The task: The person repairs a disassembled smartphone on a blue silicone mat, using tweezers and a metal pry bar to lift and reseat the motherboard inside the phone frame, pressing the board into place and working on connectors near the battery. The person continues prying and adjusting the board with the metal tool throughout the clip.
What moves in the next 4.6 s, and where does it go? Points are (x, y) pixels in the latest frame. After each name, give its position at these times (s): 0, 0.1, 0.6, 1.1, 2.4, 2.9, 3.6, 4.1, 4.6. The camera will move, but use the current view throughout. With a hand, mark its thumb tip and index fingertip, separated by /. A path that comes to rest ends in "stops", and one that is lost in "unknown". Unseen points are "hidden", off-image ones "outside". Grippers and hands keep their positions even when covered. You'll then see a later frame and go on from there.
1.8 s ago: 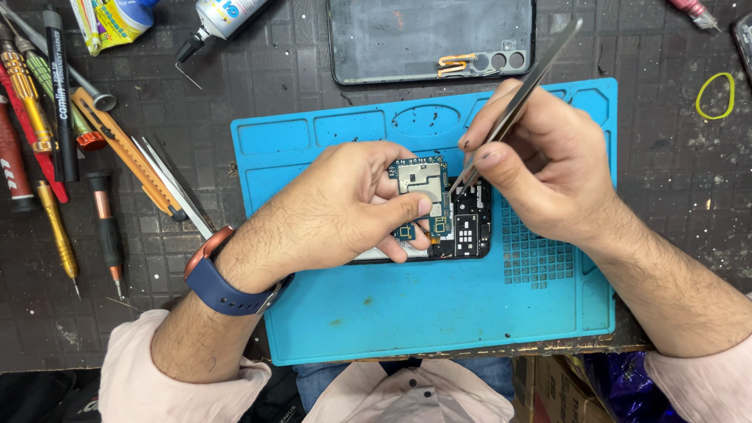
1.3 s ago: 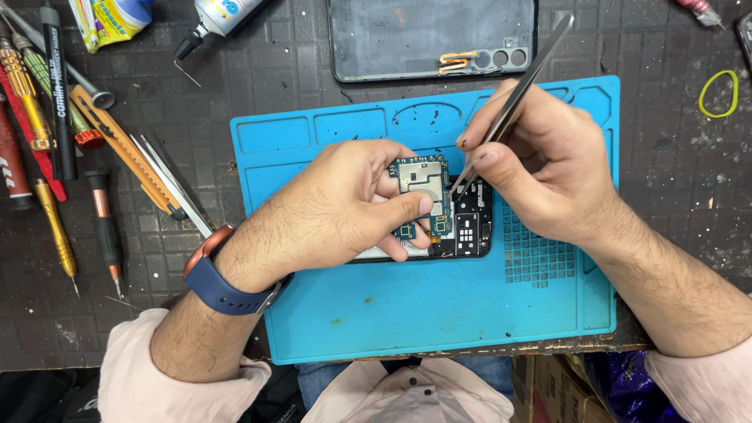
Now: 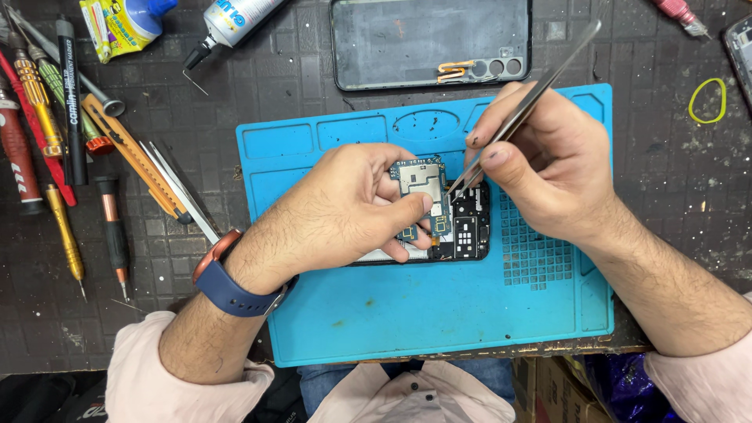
long metal tweezers: (524, 108) (520, 114) (514, 125) (501, 133) (497, 131) (496, 130) (495, 130) (496, 129) (506, 118)
left hand: (428, 203)/(431, 187) (429, 198)/(434, 184) (422, 188)/(434, 186) stops
right hand: (485, 154)/(482, 139) (484, 157)/(482, 142) (477, 171)/(475, 151) (466, 177)/(468, 156) (460, 173)/(463, 154) (461, 172)/(463, 153) (458, 174)/(461, 155) (460, 173)/(464, 152) (476, 159)/(476, 146)

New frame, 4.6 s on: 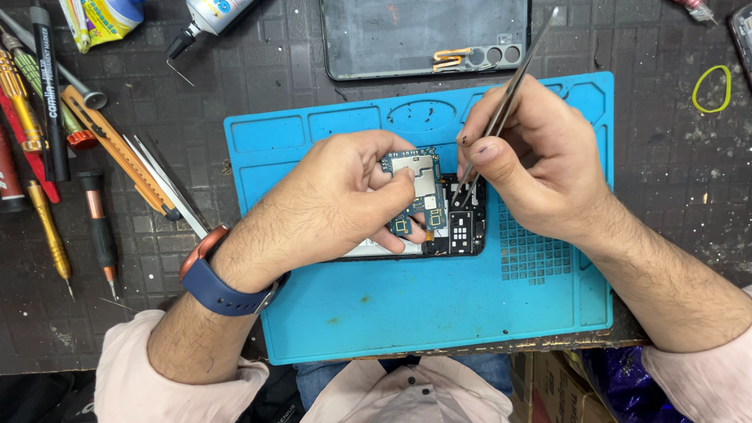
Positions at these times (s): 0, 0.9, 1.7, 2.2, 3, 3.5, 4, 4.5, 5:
blue motherboard with silver shield: (419, 187) (419, 187) (422, 185) (422, 184) (422, 185) (425, 155) (409, 140) (420, 153) (421, 155)
long metal tweezers: (505, 108) (501, 109) (507, 121) (495, 133) (522, 101) (551, 103) (582, 61) (531, 88) (525, 92)
left hand: (418, 183)/(426, 170) (415, 185)/(426, 173) (418, 182)/(431, 172) (418, 178)/(431, 164) (420, 177)/(432, 168) (420, 144)/(429, 136) (392, 131)/(411, 119) (411, 155)/(425, 123) (407, 155)/(426, 126)
right hand: (474, 151)/(474, 138) (471, 154)/(471, 141) (496, 146)/(486, 130) (498, 144)/(483, 136) (489, 146)/(485, 133) (515, 129)/(517, 109) (574, 69)/(555, 74) (497, 117)/(498, 112) (483, 131)/(490, 120)

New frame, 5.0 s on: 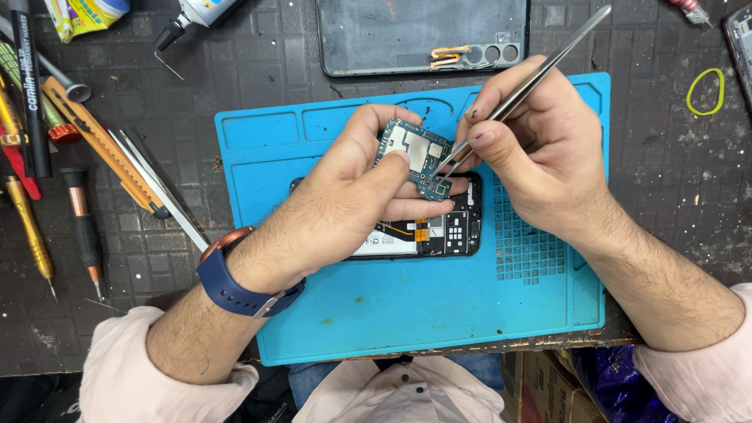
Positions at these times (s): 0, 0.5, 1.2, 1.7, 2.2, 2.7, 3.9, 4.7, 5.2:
blue motherboard with silver shield: (416, 154) (417, 153) (416, 154) (416, 154) (434, 172) (438, 185) (430, 189) stops
long metal tweezers: (522, 92) (525, 91) (524, 92) (527, 93) (555, 65) (570, 58) (565, 79) (570, 84) (570, 83)
left hand: (403, 153)/(422, 124) (405, 154)/(424, 124) (404, 155)/(424, 122) (406, 155)/(424, 125) (429, 161)/(448, 145) (452, 200)/(461, 163) (452, 205)/(457, 172) stops
right hand: (479, 130)/(486, 119) (477, 130)/(487, 119) (479, 132)/(489, 121) (483, 134)/(489, 121) (546, 76)/(526, 86) (565, 62)/(541, 66) (542, 90)/(536, 97) (538, 101)/(536, 103) (543, 101)/(538, 104)

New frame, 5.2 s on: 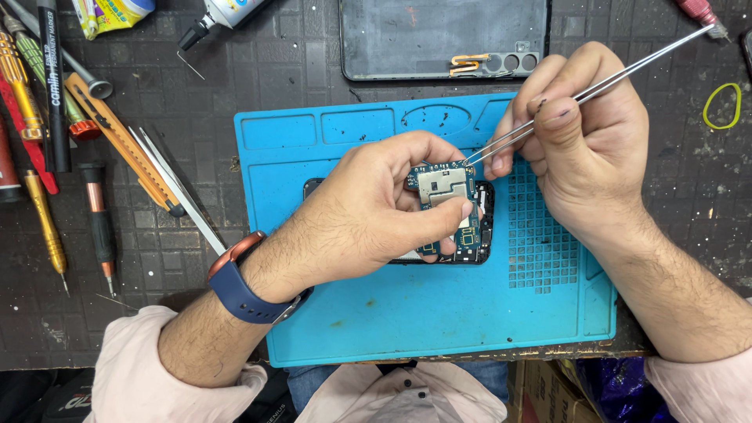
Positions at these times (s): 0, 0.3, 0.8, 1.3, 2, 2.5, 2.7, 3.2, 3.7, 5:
blue motherboard with silver shield: (445, 196) (445, 197) (446, 198) (447, 200) (449, 201) (446, 197) (426, 158) (468, 187) (575, 104) (583, 100)
long metal tweezers: (589, 94) (588, 94) (587, 95) (585, 97) (576, 103) (594, 94) (627, 94) (534, 153) (671, 58) (586, 153)
opened black phone frame with battery: (483, 237) (483, 237) (483, 237) (483, 237) (483, 237) (483, 237) (483, 237) (483, 237) (441, 224) (440, 216)
left hand: (469, 211)/(471, 180) (468, 212)/(471, 182) (469, 215)/(472, 178) (469, 219)/(470, 179) (469, 220)/(471, 181) (472, 213)/(466, 164) (445, 174)/(433, 123) (467, 217)/(464, 134) (443, 296)/(447, 180) (440, 268)/(439, 174)
right hand: (561, 111)/(554, 113) (554, 110)/(552, 115) (551, 111)/(548, 117) (553, 116)/(546, 120) (539, 121)/(539, 125) (594, 106)/(563, 110) (673, 69)/(591, 128) (504, 199)/(506, 153) (609, 76)/(605, 72) (539, 168)/(534, 151)

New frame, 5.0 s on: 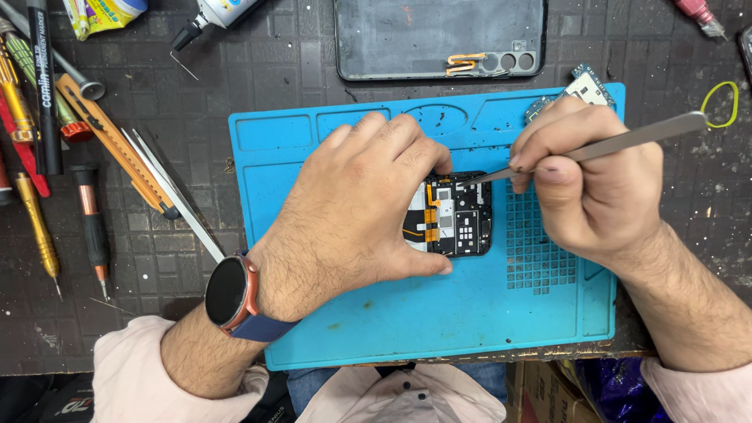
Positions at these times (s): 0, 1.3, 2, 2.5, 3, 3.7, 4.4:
blue motherboard with silver shield: (582, 92) (582, 92) (582, 92) (582, 92) (582, 92) (563, 111) (582, 125)
long metal tweezers: (584, 153) (550, 158) (556, 146) (554, 147) (561, 167) (628, 70) (625, 73)
right hand: (537, 167)/(532, 150) (491, 171)/(504, 162) (502, 155)/(510, 145) (499, 158)/(509, 153) (502, 185)/(500, 177) (595, 134)/(585, 60) (606, 95)/(618, 76)

